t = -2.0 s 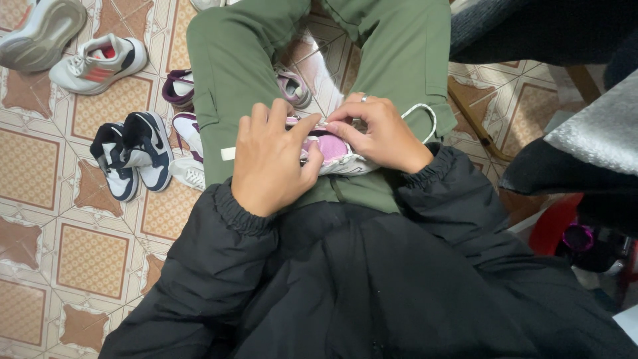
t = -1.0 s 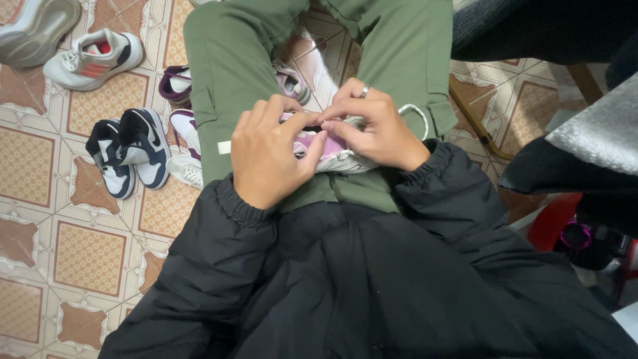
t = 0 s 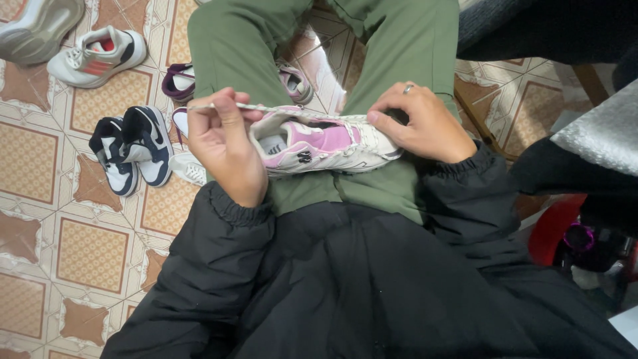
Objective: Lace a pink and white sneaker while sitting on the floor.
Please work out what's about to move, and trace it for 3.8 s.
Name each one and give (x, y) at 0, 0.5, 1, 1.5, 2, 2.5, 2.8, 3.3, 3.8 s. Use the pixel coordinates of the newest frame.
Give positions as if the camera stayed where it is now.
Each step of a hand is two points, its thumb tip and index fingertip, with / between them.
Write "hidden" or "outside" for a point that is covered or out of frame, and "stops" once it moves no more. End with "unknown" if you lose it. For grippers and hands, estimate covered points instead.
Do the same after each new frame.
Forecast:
white shoelace: (289, 113) (318, 117) (337, 119) (228, 138) (226, 132) (279, 121) stops
left hand: (217, 96)/(228, 92) (250, 102)/(271, 106) (274, 110)/(270, 88) (8, 159)/(25, 159) (9, 127)/(23, 141) outside outside (434, 355)/(439, 355) (441, 353)/(452, 353)
right hand: (373, 116)/(373, 115) (379, 120)/(374, 114) (400, 85)/(387, 77) (385, 90)/(377, 84) (362, 108)/(353, 99) (344, 120)/(329, 107) (342, 119)/(327, 116) (345, 116)/(327, 115) (351, 121)/(328, 111)

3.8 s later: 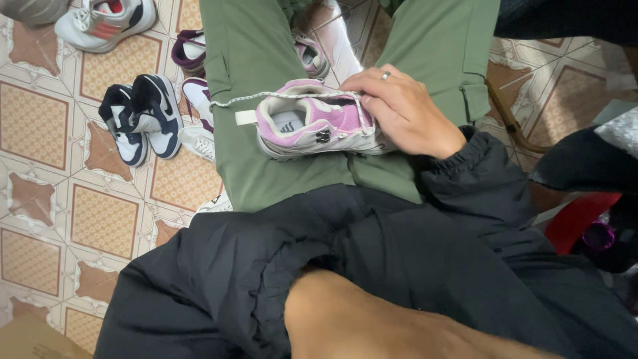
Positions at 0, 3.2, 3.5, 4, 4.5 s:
white shoelace: (293, 96) (458, 126) (406, 98) (387, 120) (379, 129)
left hand: outside (300, 94)/(304, 98) (300, 98)/(300, 97) (301, 95)/(305, 97) (299, 93)/(303, 95)
right hand: (370, 101)/(345, 89) (560, 161)/(558, 151) (406, 134)/(399, 123) (375, 135)/(377, 127) (378, 135)/(371, 127)

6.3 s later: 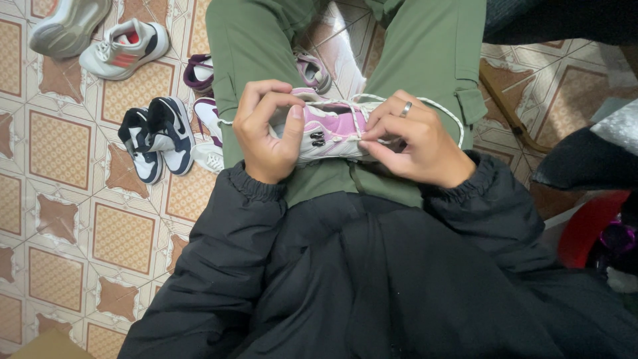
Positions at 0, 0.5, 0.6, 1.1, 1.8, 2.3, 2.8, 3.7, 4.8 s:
white shoelace: (361, 135) (360, 134) (358, 134) (356, 134) (351, 135) stops
right hand: (363, 139)/(372, 140) (360, 138)/(371, 140) (358, 138)/(368, 140) (354, 139)/(364, 139) (347, 139)/(349, 134) (344, 139)/(344, 137) (348, 142)/(346, 140) stops

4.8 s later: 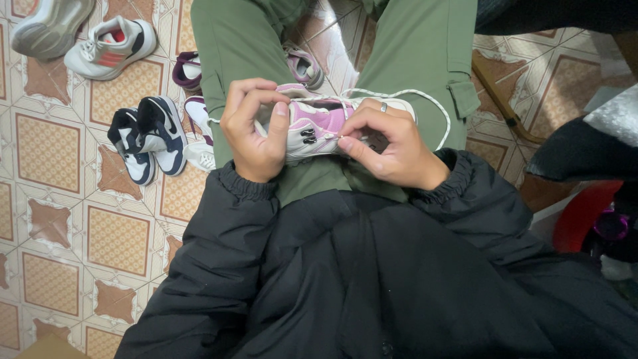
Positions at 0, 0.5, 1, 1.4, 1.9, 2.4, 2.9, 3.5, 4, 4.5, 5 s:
white shoelace: (338, 135) (338, 134) (356, 129) (382, 129) (352, 137) (357, 147) (354, 147) (343, 125) (344, 126) (362, 115) (359, 109)
left hand: (283, 103)/(289, 102) (281, 101)/(288, 103) (280, 100)/(287, 102) (281, 105)/(288, 106) (328, 131)/(324, 123) (340, 147)/(340, 137) (334, 146)/(335, 136) (331, 123)/(325, 124) (342, 128)/(331, 134) (340, 130)/(331, 135) (335, 124)/(328, 128)
right hand: (341, 139)/(341, 137) (340, 138)/(340, 135) (360, 128)/(357, 128) (434, 100)/(427, 106) (350, 142)/(352, 130) (363, 148)/(358, 151) (358, 149)/(348, 138) (342, 141)/(346, 133) (343, 134)/(348, 137) (394, 101)/(372, 136) (399, 89)/(375, 125)

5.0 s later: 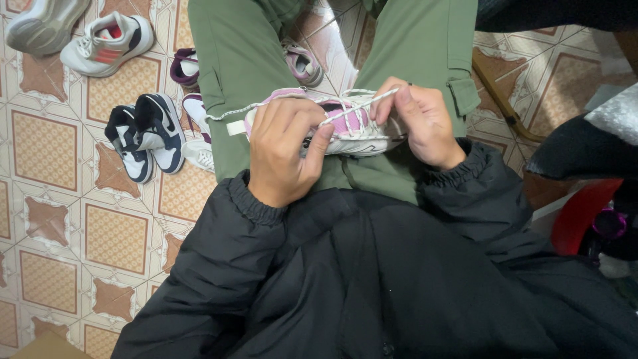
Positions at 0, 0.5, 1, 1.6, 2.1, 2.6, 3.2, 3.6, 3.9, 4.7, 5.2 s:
white shoelace: (359, 106) (356, 105) (355, 104) (355, 102) (356, 99) (356, 99) (357, 101) (357, 99) (356, 99) (340, 105) (325, 93)
left hand: (335, 121)/(327, 125) (333, 122)/(327, 125) (334, 122)/(326, 125) (336, 122)/(326, 126) (332, 123)/(326, 121) (333, 122)/(327, 120) (333, 121)/(327, 119) (333, 120)/(327, 118) (332, 120)/(327, 118) (327, 119)/(324, 116) (316, 117)/(312, 115)
right hand: (400, 85)/(375, 123) (392, 89)/(377, 121) (389, 89)/(379, 117) (391, 87)/(381, 116) (393, 87)/(382, 112) (393, 87)/(384, 112) (395, 84)/(385, 109) (398, 79)/(385, 101) (399, 80)/(387, 101) (431, 64)/(410, 93) (347, 129)/(344, 114)

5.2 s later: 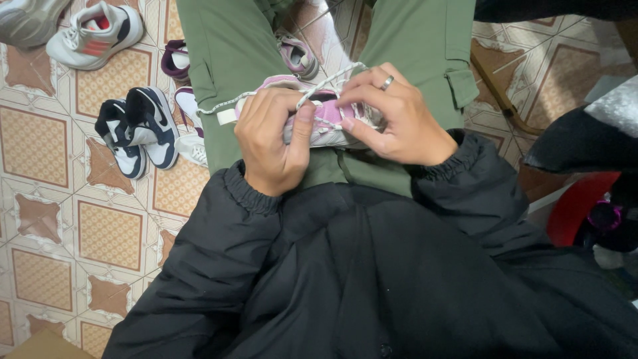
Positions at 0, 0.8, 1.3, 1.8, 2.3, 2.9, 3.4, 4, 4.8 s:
white shoelace: (321, 85) (267, 73) (260, 79) (260, 80) (268, 82) (276, 88) (279, 92) (281, 91) (291, 107)
left hand: (312, 109)/(308, 108) (280, 100)/(285, 109) (261, 108)/(282, 117) (264, 109)/(285, 115) (275, 109)/(295, 113) (281, 112)/(301, 116) (287, 113)/(304, 119) (291, 113)/(305, 119) (304, 113)/(308, 113)
right hand: (344, 122)/(340, 106) (345, 133)/(350, 115) (336, 113)/(329, 80) (331, 112)/(321, 88) (331, 112)/(312, 91) (329, 112)/(322, 101) (331, 116)/(333, 109) (324, 115)/(324, 110) (330, 110)/(327, 107)

